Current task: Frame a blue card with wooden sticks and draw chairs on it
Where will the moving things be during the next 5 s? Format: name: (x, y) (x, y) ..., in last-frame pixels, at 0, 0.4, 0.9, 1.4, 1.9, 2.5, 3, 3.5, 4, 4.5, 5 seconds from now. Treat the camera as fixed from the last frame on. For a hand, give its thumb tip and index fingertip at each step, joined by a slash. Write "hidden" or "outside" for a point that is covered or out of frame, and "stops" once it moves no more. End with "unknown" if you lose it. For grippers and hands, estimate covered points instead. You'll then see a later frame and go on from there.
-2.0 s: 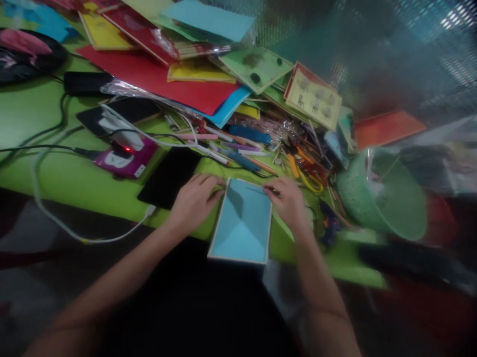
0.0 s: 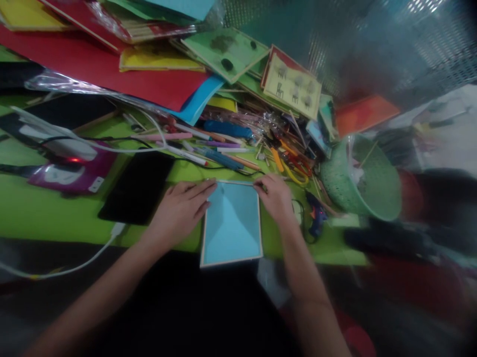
thin wooden stick: (236, 182) (236, 181) (236, 181) (231, 182) (226, 181) (223, 181) (233, 181) (232, 181) (230, 180) stops
left hand: (208, 202)/(218, 187) (208, 201)/(217, 187) (209, 202)/(217, 186) (206, 196)/(213, 182) (208, 198)/(211, 182) (206, 195)/(210, 178) (208, 197)/(211, 178) (209, 197)/(211, 179) (209, 197)/(211, 178) (209, 197)/(210, 179) (207, 197)/(203, 184)
right hand: (257, 184)/(253, 187) (257, 182)/(253, 185) (256, 180)/(252, 184) (252, 186)/(245, 181) (240, 194)/(234, 182) (231, 198)/(228, 181) (254, 185)/(249, 170) (253, 190)/(245, 180) (249, 192)/(243, 180) (241, 196)/(235, 182) (258, 187)/(252, 182)

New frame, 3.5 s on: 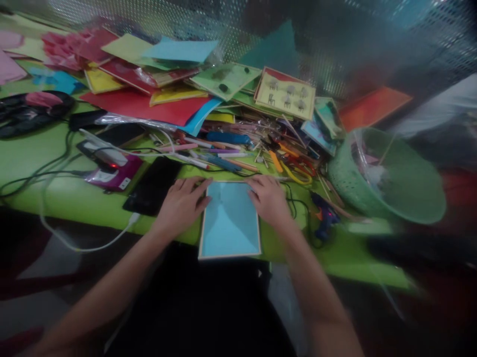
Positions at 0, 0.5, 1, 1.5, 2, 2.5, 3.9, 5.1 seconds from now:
blue card with stick border: (230, 219) (230, 219) (230, 219) (231, 221) (232, 222) (232, 224) (231, 224) (237, 230)
thin wooden stick: (230, 181) (229, 181) (225, 182) (225, 182) (224, 183) (222, 185) (222, 185) (222, 192)
left hand: (208, 196)/(212, 181) (209, 196)/(212, 180) (208, 196)/(211, 181) (207, 196)/(205, 186) (206, 197)/(208, 183) (205, 197)/(209, 185) (202, 196)/(207, 185) (205, 199)/(207, 193)
right hand: (250, 190)/(243, 181) (246, 192)/(242, 181) (239, 196)/(234, 184) (253, 186)/(249, 182) (242, 194)/(237, 181) (234, 198)/(232, 183) (244, 191)/(241, 177) (250, 191)/(253, 198)

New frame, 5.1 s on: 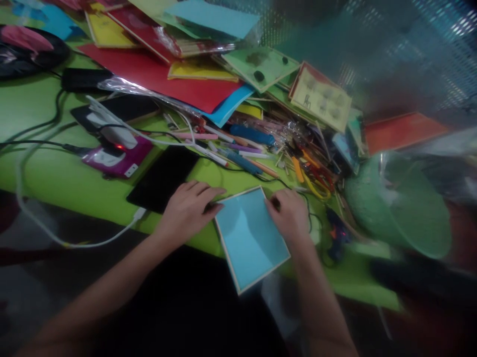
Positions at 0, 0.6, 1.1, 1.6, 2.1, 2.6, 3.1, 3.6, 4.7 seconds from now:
blue card with stick border: (251, 238) (250, 238) (249, 236) (249, 222) (250, 224) (238, 224) (239, 225) (239, 222) (256, 213)
thin wooden stick: (238, 194) (234, 198) (234, 196) (223, 195) (224, 194) (214, 189) hidden hidden (227, 202)
left hand: (221, 200)/(223, 193) (222, 203)/(232, 194) (219, 201)/(229, 195) (215, 197)/(217, 193) (225, 194)/(232, 180) (211, 191)/(221, 181) (220, 189)/(232, 180) (233, 182)/(233, 184) (231, 194)/(236, 176)
right hand: (268, 198)/(269, 204) (263, 201)/(258, 194) (265, 199)/(259, 192) (274, 196)/(268, 191) (273, 198)/(266, 194) (298, 192)/(290, 186) (292, 205)/(285, 202) (301, 199)/(294, 192) (280, 227)/(271, 210)

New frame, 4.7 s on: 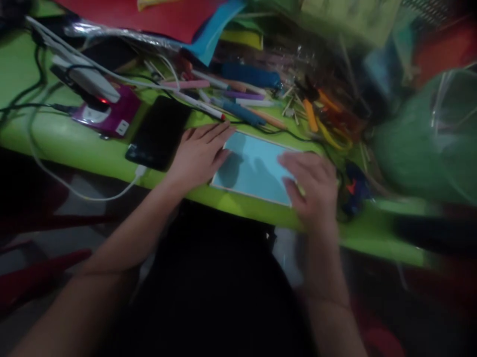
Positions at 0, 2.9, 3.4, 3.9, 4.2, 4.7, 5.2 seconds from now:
right hand: (283, 179)/(272, 161) (291, 199)/(287, 193) (290, 196)/(286, 191) (291, 193)/(290, 188) (291, 193)/(290, 188) (297, 193)/(295, 186) (218, 120)/(212, 115)

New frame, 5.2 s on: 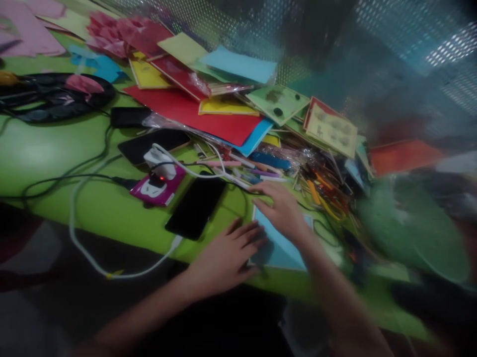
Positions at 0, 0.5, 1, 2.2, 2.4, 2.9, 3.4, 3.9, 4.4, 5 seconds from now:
white marker with red end: (237, 181) (237, 181) (243, 180) (319, 242) (316, 245) (317, 247) (344, 241) (351, 236) (324, 232) (296, 229)
left hand: (260, 271)/(267, 241) (256, 264)/(265, 245) (250, 250)/(264, 234) (284, 243)/(272, 248) (284, 244)/(269, 250) (289, 248)/(273, 254) (289, 244)/(272, 251) (262, 261)/(257, 262) (262, 268)/(259, 267) (260, 268)/(257, 268)
right hand: (254, 197)/(248, 192) (245, 188)/(245, 185) (251, 187)/(248, 184) (324, 243)/(302, 244) (320, 245)/(304, 246) (311, 243)/(298, 249) (338, 230)/(322, 238) (349, 227)/(335, 224) (325, 226)/(310, 220) (288, 223)/(283, 222)

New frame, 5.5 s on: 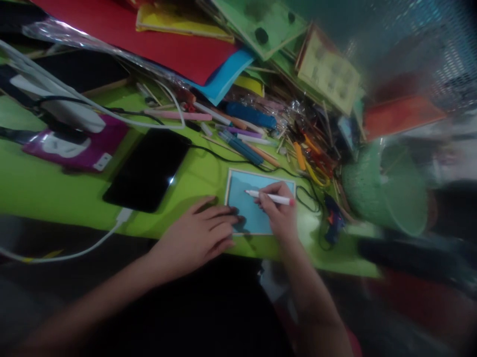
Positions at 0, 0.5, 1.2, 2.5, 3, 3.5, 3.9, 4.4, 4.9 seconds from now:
right hand: (259, 192)/(262, 195) (259, 191)/(261, 194) (259, 191)/(262, 194) (257, 201)/(260, 205) (271, 199)/(270, 196) (261, 199)/(268, 202) stops

